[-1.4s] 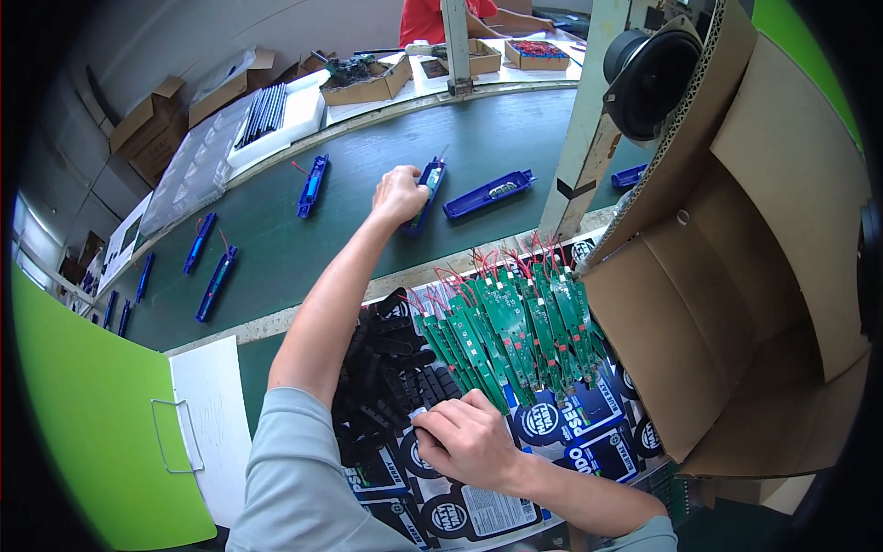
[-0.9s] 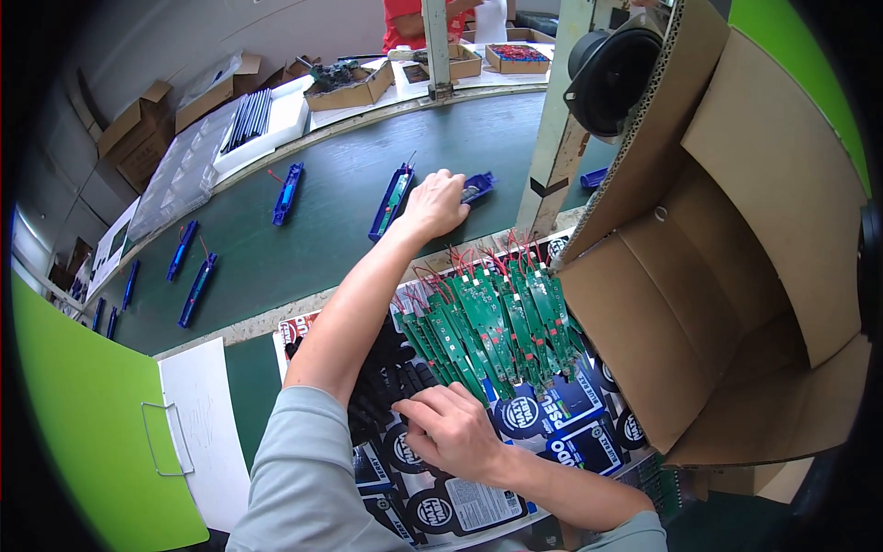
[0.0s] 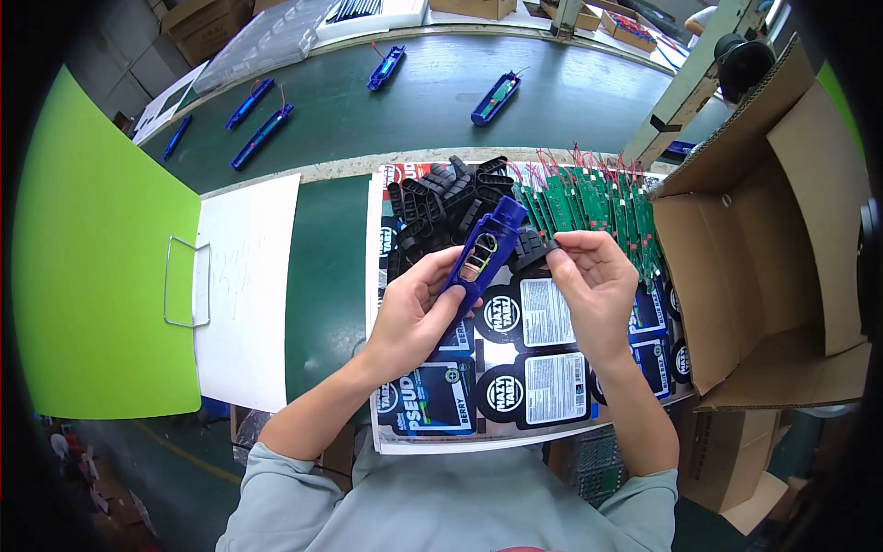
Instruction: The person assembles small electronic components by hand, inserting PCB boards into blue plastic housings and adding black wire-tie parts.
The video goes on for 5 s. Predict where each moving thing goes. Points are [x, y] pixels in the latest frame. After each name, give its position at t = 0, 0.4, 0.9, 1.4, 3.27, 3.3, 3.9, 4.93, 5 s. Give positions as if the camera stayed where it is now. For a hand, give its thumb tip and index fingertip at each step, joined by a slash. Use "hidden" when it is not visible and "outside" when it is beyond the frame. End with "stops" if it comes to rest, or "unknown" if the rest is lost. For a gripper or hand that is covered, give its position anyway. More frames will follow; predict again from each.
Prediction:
blue plastic housing: [481, 255] [484, 265] [483, 277] [483, 281] [490, 278] [490, 278] [489, 283] [484, 290] [483, 291]
black plastic insert: [533, 254] [478, 275] [479, 280] [481, 284] [485, 266] [485, 266] [483, 270] hidden hidden
left hand: [463, 290]/[469, 248] [475, 296]/[480, 263] [463, 298]/[467, 277] [472, 300]/[480, 276] [457, 273]/[484, 258] [457, 273]/[484, 258] [455, 276]/[484, 262] [458, 284]/[486, 265] [461, 287]/[486, 266]
right hand: [553, 255]/[556, 238] [497, 272]/[506, 261] [491, 278]/[508, 224] [626, 217]/[632, 214] [495, 301]/[506, 262] [495, 301]/[505, 261] [487, 303]/[488, 267] [487, 286]/[500, 250] [489, 286]/[507, 245]

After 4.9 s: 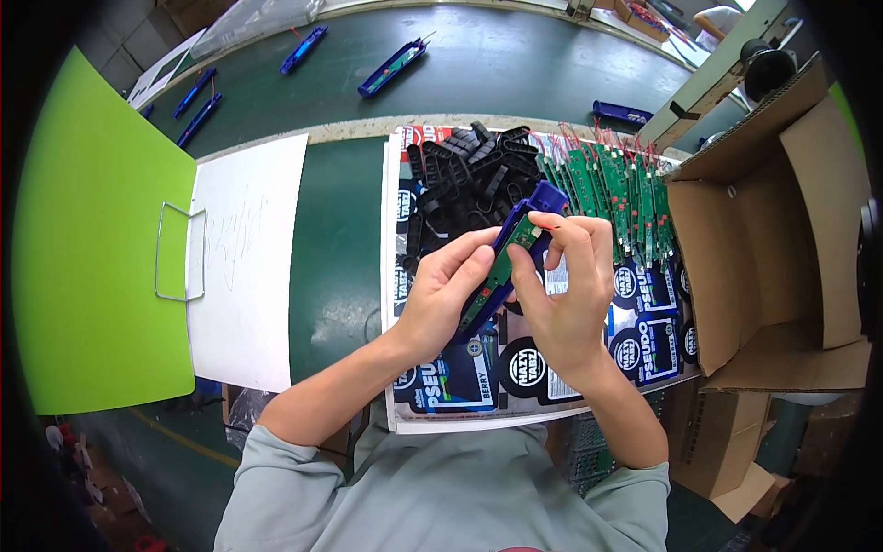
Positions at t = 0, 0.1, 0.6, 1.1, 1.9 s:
blue plastic housing: [508, 258] [506, 259] [513, 257] [450, 209] [433, 203]
green circuit board with red wires: [504, 265] [503, 265] [510, 257] [447, 213] [434, 208]
left hand: [488, 249]/[513, 232] [490, 253]/[513, 233] [500, 271]/[513, 230] [446, 210]/[451, 176] [438, 207]/[442, 178]
right hand: [518, 253]/[537, 214] [519, 253]/[544, 210] [515, 248]/[538, 216] [528, 246]/[535, 225] [576, 217]/[572, 200]

